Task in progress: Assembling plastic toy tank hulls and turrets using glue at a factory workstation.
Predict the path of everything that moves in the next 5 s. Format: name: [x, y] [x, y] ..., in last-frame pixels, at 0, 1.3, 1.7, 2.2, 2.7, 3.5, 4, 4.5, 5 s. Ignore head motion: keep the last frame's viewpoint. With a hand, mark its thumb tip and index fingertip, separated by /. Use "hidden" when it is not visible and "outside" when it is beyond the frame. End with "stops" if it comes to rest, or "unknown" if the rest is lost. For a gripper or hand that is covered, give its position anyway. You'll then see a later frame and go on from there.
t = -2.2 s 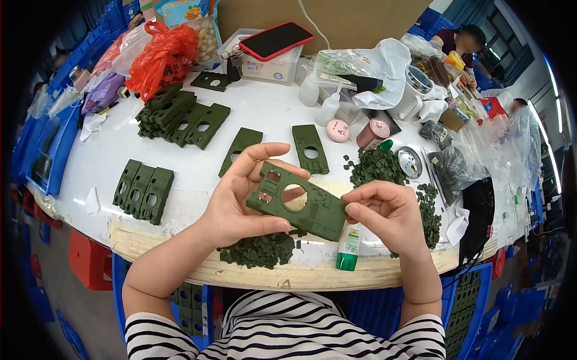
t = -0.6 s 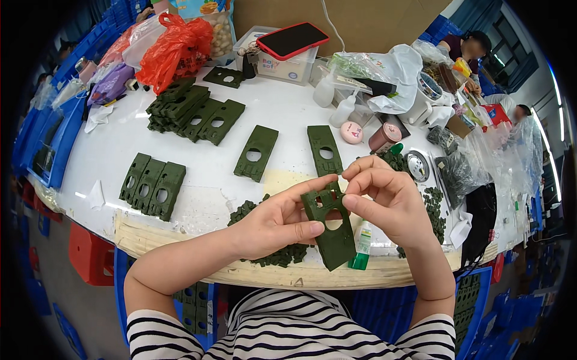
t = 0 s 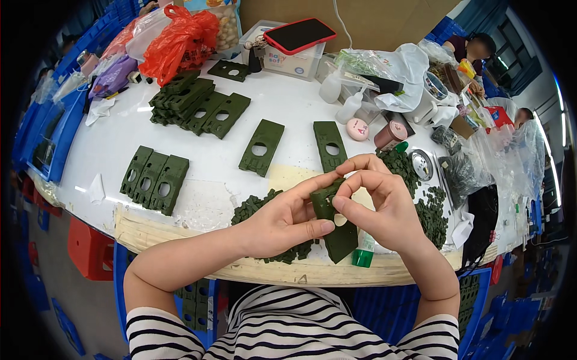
green plastic tank hull: [335, 220] [333, 218] [336, 222] [317, 241] [312, 192] [314, 183] [316, 174] [309, 165] [315, 169]
small green plastic part: hidden hidden hidden hidden hidden hidden [415, 189] [364, 183] [355, 198]
left hand: [328, 227]/[337, 176] [331, 226]/[337, 173] [331, 228]/[340, 174] [324, 212]/[349, 186] [323, 225]/[329, 165] [321, 199]/[328, 163] [317, 186]/[327, 153] [310, 178]/[319, 146] [318, 184]/[323, 150]
right hand: [338, 206]/[340, 202] [334, 205]/[342, 201] [339, 208]/[347, 198] [349, 250]/[342, 200] [339, 235]/[360, 183] [403, 213]/[408, 211] [416, 191]/[421, 193] [366, 187]/[362, 179] [359, 201]/[358, 195]

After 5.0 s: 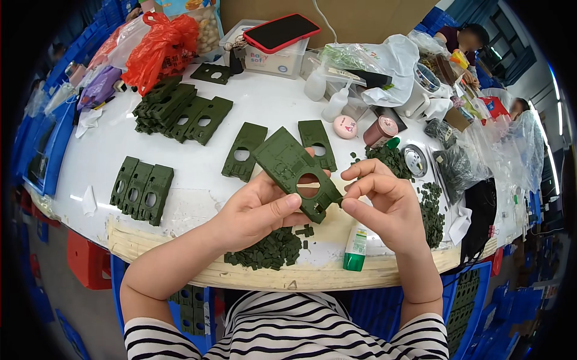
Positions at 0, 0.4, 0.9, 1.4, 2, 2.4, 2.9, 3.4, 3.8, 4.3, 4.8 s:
green plastic tank hull: [298, 174] [299, 176] [300, 178] [300, 177] [300, 177] [301, 177] [314, 189] [321, 202] [278, 153] [221, 136] [227, 130]
green plastic tank hull: [209, 120] [209, 120] [209, 120] [209, 120] [209, 120] [209, 120] [209, 120] [209, 120] [209, 120] [209, 120] [219, 105]
small green plastic part: [341, 202] [326, 212] [323, 212] [324, 212] [324, 212] [324, 212] hidden hidden hidden hidden hidden
left hand: [300, 190]/[307, 152] [302, 198]/[309, 156] [303, 200]/[310, 155] [304, 202]/[309, 155] [306, 200]/[311, 156] [305, 200]/[311, 156] [298, 193]/[326, 176] [312, 225]/[311, 165] [271, 182]/[260, 117] [217, 159]/[202, 111] [224, 155]/[210, 103]
right hand: [346, 206]/[344, 199] [331, 217]/[334, 210] [330, 218]/[334, 213] [329, 218]/[333, 211] [329, 217]/[335, 210] [329, 217]/[337, 211] [352, 198]/[356, 179] [362, 181]/[353, 174] [356, 180]/[348, 161] [351, 193]/[343, 185] [350, 196]/[343, 190]

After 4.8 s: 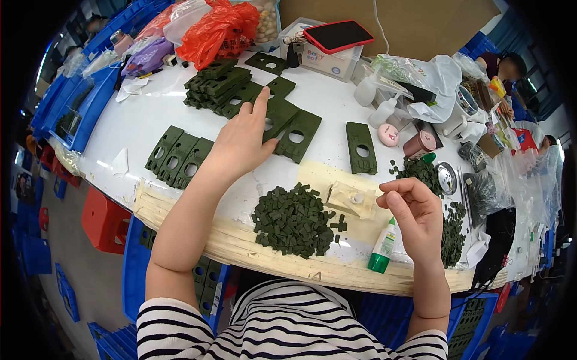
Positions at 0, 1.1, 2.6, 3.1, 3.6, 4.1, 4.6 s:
green plastic tank hull: [278, 118] [274, 139] stops
green plastic tank hull: [193, 163] hidden [349, 151] [353, 163] [356, 173] [365, 192] [363, 194]
green plastic tank hull: [298, 136] [311, 143] stops
small green plastic hatch: hidden hidden hidden [402, 193] [418, 170] [391, 193] [385, 195]
left hand: [271, 141]/[265, 90] [245, 145]/[231, 121] [328, 180]/[333, 109] [333, 189]/[339, 123] [334, 197]/[355, 138] [341, 219]/[371, 165] [342, 219]/[370, 167]
right hand: [389, 197]/[382, 191] [406, 183]/[399, 177] [407, 191]/[413, 190] [406, 198]/[411, 195] [420, 178]/[420, 166] [395, 198]/[397, 190] [390, 199]/[388, 190]

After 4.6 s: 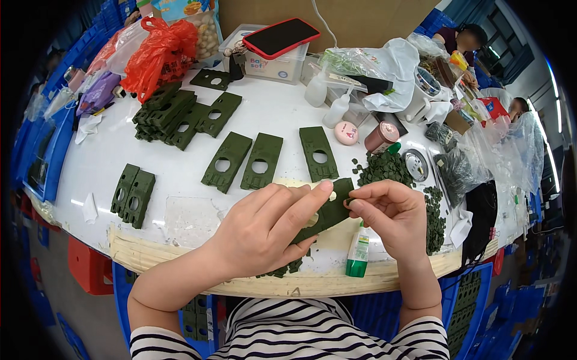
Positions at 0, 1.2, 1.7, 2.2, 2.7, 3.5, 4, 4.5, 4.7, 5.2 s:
green plastic tank hull: [322, 210] [326, 210] [327, 212] [328, 218] [324, 220] [325, 221] [325, 222] [328, 211] [321, 210] [295, 168]
left hand: [307, 234]/[324, 182] [310, 239]/[333, 201] [311, 240]/[333, 203] [312, 238]/[331, 200] [310, 243]/[326, 173] [305, 244]/[328, 180] [306, 243]/[328, 179] [314, 246]/[306, 154] [309, 254]/[304, 174] [292, 200]/[270, 137]
right hand: [354, 206]/[351, 197] [344, 211]/[351, 207] [345, 212]/[357, 209] [345, 212]/[351, 201] [355, 207]/[362, 187] [349, 210]/[358, 185] [348, 214]/[356, 184] [345, 242]/[355, 185] [341, 246]/[357, 180] [325, 263]/[316, 252]

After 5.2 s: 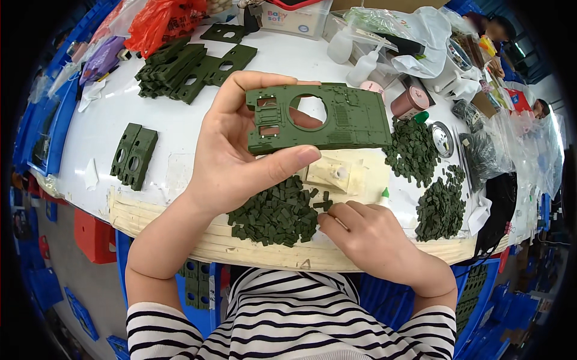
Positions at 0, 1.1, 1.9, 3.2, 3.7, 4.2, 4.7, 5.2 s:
green plastic tank hull: [318, 117] [332, 134] [355, 225] [347, 212] [348, 213] [349, 190] stops
small green plastic part: [320, 219] [433, 177] [375, 180] [340, 206] [347, 202] [344, 201] [337, 202] [337, 202]
left hand: [313, 155]/[289, 80] [321, 168]/[308, 96] [341, 250]/[365, 182] [341, 237]/[363, 179] [339, 241]/[366, 175] [342, 225]/[356, 159] [340, 223]/[353, 159] [340, 220]/[354, 159]
right hand: [340, 234]/[332, 221] [433, 178]/[433, 162] [382, 185]/[378, 177] [344, 214]/[353, 206] [350, 211]/[359, 202] [355, 206]/[362, 198] [350, 207]/[353, 200] [349, 207]/[354, 200]

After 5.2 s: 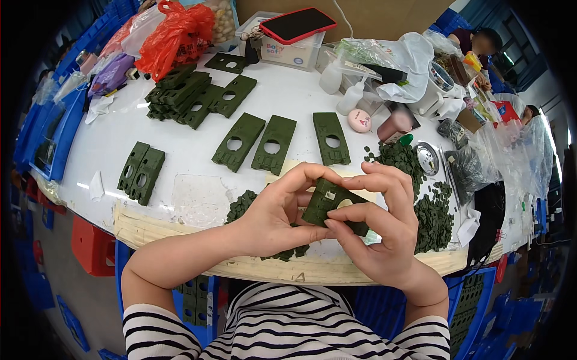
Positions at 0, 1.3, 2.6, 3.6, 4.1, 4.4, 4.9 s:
green plastic tank hull: [334, 206] [315, 241] [287, 245] [316, 209] [315, 203] [318, 200] [313, 178]
small green plastic part: hidden hidden hidden hidden hidden [427, 177] [415, 172]
left hand: [329, 234]/[340, 180] [307, 222]/[331, 181] [297, 223]/[331, 194] [318, 244]/[325, 180] [324, 236]/[325, 180] [324, 235]/[333, 179] [322, 209]/[329, 153]
right hand: [337, 222]/[341, 215] [390, 345]/[390, 330] [341, 336]/[308, 285] [334, 248]/[355, 195] [430, 186]/[430, 182] [432, 188]/[429, 185] [422, 180]/[419, 167]

